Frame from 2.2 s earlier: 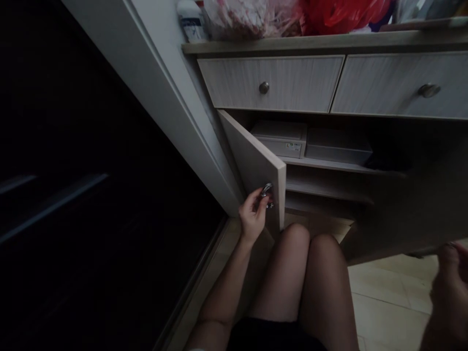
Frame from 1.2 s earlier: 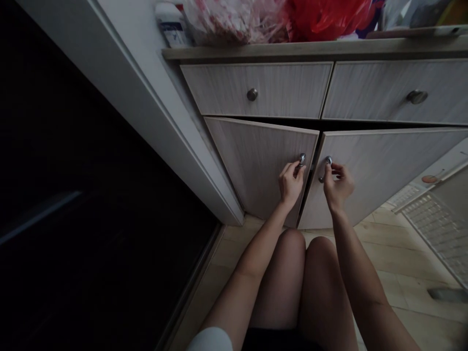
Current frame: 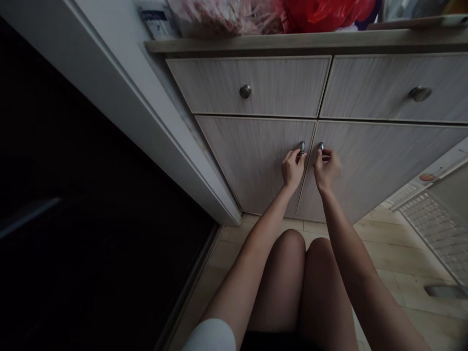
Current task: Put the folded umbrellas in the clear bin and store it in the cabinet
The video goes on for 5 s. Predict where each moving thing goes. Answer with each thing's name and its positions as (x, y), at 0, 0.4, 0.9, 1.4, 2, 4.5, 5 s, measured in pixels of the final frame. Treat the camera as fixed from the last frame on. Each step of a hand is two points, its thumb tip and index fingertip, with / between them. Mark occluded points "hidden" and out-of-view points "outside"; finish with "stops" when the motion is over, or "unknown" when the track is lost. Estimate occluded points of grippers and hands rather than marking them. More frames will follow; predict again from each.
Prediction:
light wood cabinet door: (260, 168) (260, 168) (260, 169) (258, 171) (258, 171) (174, 205) (162, 207)
light wood cabinet door: (366, 169) (365, 169) (371, 172) (373, 175) (373, 175) hidden hidden
left hand: (305, 153)/(303, 150) (305, 153)/(304, 150) (306, 154)/(303, 150) (268, 172)/(280, 197) (285, 154)/(290, 178) (132, 238)/(126, 245) (120, 220)/(111, 217)
right hand: (320, 150)/(320, 153) (321, 150)/(320, 153) (319, 148)/(320, 152) (365, 179)/(353, 200) (343, 160)/(332, 176) unknown

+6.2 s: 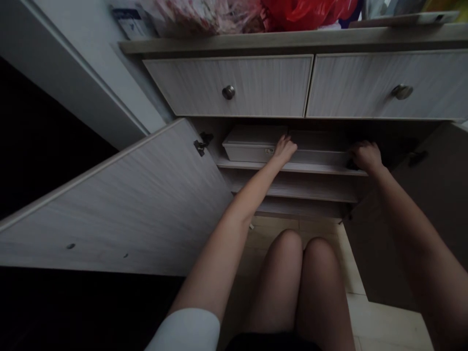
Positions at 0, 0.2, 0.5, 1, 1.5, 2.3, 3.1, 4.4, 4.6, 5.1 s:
clear plastic bin: (320, 147) (320, 148) (324, 151) (314, 213) (301, 237) (304, 232) stops
black patterned folded umbrella: hidden hidden hidden hidden hidden (351, 151) (346, 156) (297, 218) (302, 218) (302, 218)
left hand: (291, 150)/(292, 151) (290, 149)/(292, 152) (292, 154)/(294, 157) (269, 224)/(276, 224) (262, 256)/(265, 253) (261, 239)/(263, 222) stops
right hand: (350, 152)/(350, 154) (352, 151)/(352, 154) (360, 159)/(361, 161) (365, 238)/(359, 236) (354, 262)/(348, 263) (347, 158)/(357, 156) (353, 165)/(358, 159) (326, 220)/(321, 216) (343, 182)/(346, 177) (363, 162)/(366, 158)

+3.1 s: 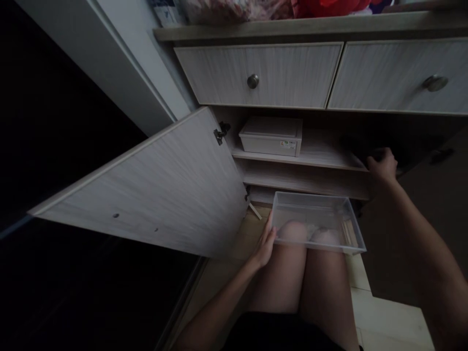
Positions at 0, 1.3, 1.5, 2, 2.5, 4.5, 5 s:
black patterned folded umbrella: (362, 150) (309, 208) (314, 208) stops
dark patterned folded umbrella: hidden hidden hidden (382, 146) hidden (317, 224) (317, 224)
navy blue folded umbrella: hidden hidden hidden hidden (398, 142) (389, 148) (378, 152)
right hand: (369, 160)/(374, 154) (338, 212)/(333, 208) (357, 176)/(360, 172) (379, 158)/(382, 154) unknown

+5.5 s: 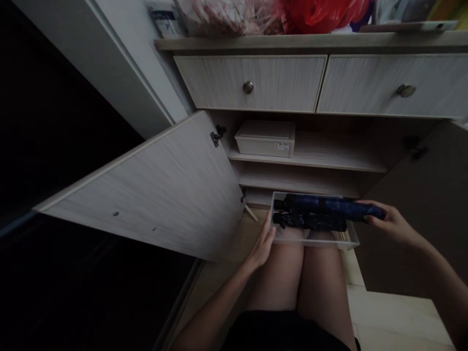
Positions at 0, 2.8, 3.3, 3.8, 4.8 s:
clear plastic bin: (312, 220) (313, 220) (335, 213) (359, 205) (346, 201)
white plastic box case: (265, 138) (268, 148) (256, 164) (269, 183) (295, 191)
navy blue folded umbrella: (333, 208) (359, 216) stops
left hand: (273, 226)/(270, 209) (237, 145)/(242, 151) (216, 167)/(224, 169) (226, 186)/(234, 188) (251, 187)/(257, 192)
right hand: (360, 220)/(353, 211) (346, 218)/(341, 218) unknown

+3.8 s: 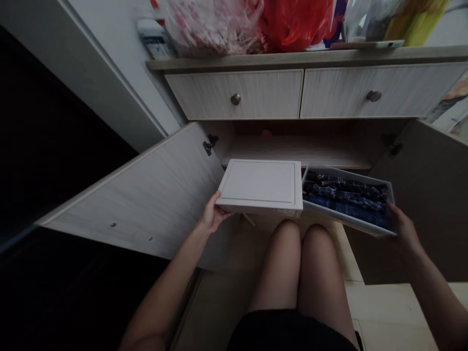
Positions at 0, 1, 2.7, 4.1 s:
clear plastic bin: (347, 201) (334, 198) hidden hidden
white plastic box case: (261, 186) (286, 192) (299, 151) (295, 139)
left hand: (220, 192)/(229, 193) (245, 191)/(251, 195) (280, 164)/(268, 154) (291, 156)/(283, 141)
right hand: (385, 205)/(379, 204) (348, 192)/(343, 192) unknown

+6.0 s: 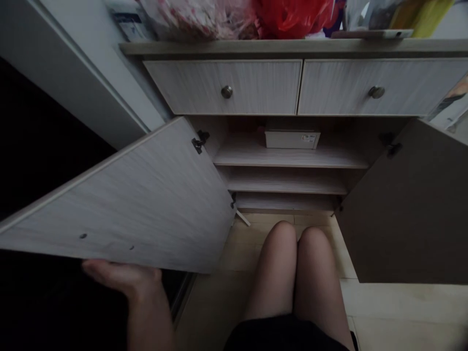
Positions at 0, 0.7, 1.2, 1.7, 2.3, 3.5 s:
light wood cabinet door: hidden (203, 198) (239, 176) (244, 170) (245, 167) (245, 166)
light wood cabinet door: hidden (396, 198) (364, 179) (346, 164) (343, 164) (341, 165)

